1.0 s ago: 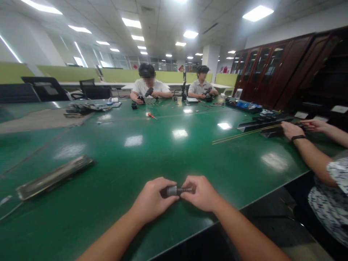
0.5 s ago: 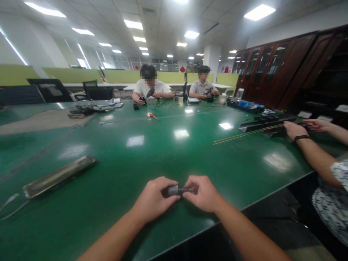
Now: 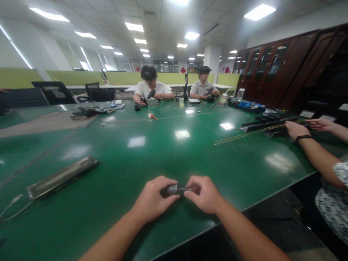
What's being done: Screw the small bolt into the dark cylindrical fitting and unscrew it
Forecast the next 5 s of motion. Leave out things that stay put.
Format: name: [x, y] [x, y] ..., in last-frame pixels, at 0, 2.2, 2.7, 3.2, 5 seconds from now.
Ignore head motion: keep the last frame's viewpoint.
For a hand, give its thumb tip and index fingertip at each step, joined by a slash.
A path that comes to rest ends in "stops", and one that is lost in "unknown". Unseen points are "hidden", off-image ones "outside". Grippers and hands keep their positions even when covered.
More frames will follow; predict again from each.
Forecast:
dark cylindrical fitting: [173, 189] hidden hidden [30, 221] [30, 221]
right hand: [186, 194]/[189, 194] [184, 193]/[186, 192] [183, 195]/[185, 193] [182, 190]/[180, 190] [180, 199]/[182, 196]

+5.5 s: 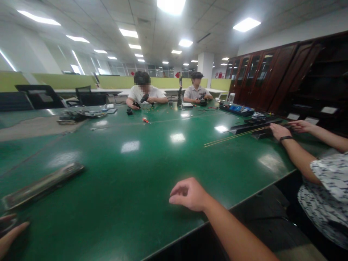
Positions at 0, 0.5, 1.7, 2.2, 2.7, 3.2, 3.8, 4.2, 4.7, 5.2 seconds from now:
dark cylindrical fitting: [63, 198] [96, 180] [164, 204] [164, 205] [166, 206] [165, 207] [163, 204] [162, 202] [160, 200] [158, 197]
small metal bolt: hidden [95, 171] [181, 202] [183, 203] [183, 204] [183, 205] [181, 202] [181, 199] [181, 196] [179, 193]
right hand: [167, 202]/[170, 200] [170, 200]/[171, 194] [175, 210]/[172, 206] [175, 212]/[173, 207] [175, 209]/[173, 209] [176, 210]/[174, 210] [178, 206]/[177, 207] [179, 203]/[177, 204] [179, 200]/[178, 201] [182, 189]/[182, 200]

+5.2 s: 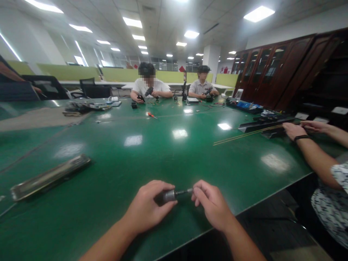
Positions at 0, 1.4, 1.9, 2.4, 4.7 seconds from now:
dark cylindrical fitting: [170, 195] hidden hidden outside outside
right hand: [194, 187]/[194, 198] [195, 184]/[195, 201] [195, 184]/[194, 201] [188, 198]/[187, 197] [188, 199]/[185, 200]

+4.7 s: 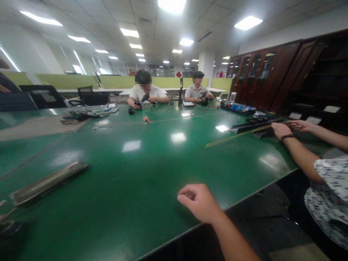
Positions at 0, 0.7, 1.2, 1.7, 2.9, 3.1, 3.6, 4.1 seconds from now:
dark cylindrical fitting: [9, 228] [117, 197] [154, 187] [172, 203] [174, 203] [174, 203] [174, 201] [173, 200]
right hand: [179, 198]/[177, 199] [178, 199]/[177, 201] [182, 198]/[180, 181] [183, 205]/[179, 199] [183, 206]/[182, 204] [183, 206]/[182, 204] [183, 205]/[184, 204] [185, 204]/[185, 203]

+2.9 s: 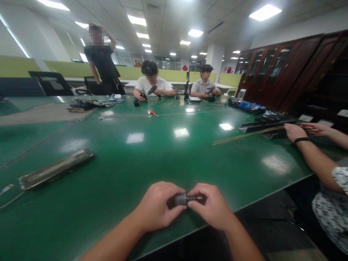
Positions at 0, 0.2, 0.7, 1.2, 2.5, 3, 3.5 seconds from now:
dark cylindrical fitting: [181, 199] [181, 200] [181, 198] [179, 197] [176, 195] stops
small metal bolt: [196, 198] [197, 198] [198, 197] [197, 195] [196, 191] stops
left hand: [183, 207]/[185, 196] [183, 207]/[185, 196] [183, 205]/[185, 195] [182, 204]/[185, 193] [180, 201]/[181, 190] [179, 201]/[181, 190] [179, 198]/[181, 188]
right hand: [189, 204]/[188, 201] [189, 203]/[189, 201] [190, 202]/[191, 201] [192, 201]/[191, 200] [193, 195]/[192, 195] [193, 194]/[192, 195] [194, 191]/[193, 192]

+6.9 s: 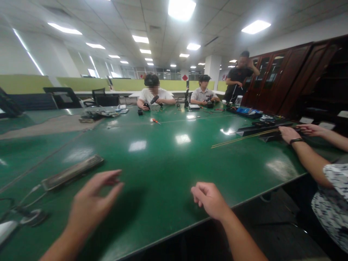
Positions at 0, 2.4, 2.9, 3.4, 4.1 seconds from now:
dark cylindrical fitting: [33, 217] [33, 217] hidden hidden [180, 200]
right hand: [191, 188]/[197, 202] [187, 198]/[195, 202] [187, 197]/[195, 202] [189, 193]/[194, 196] [188, 205]/[186, 199]

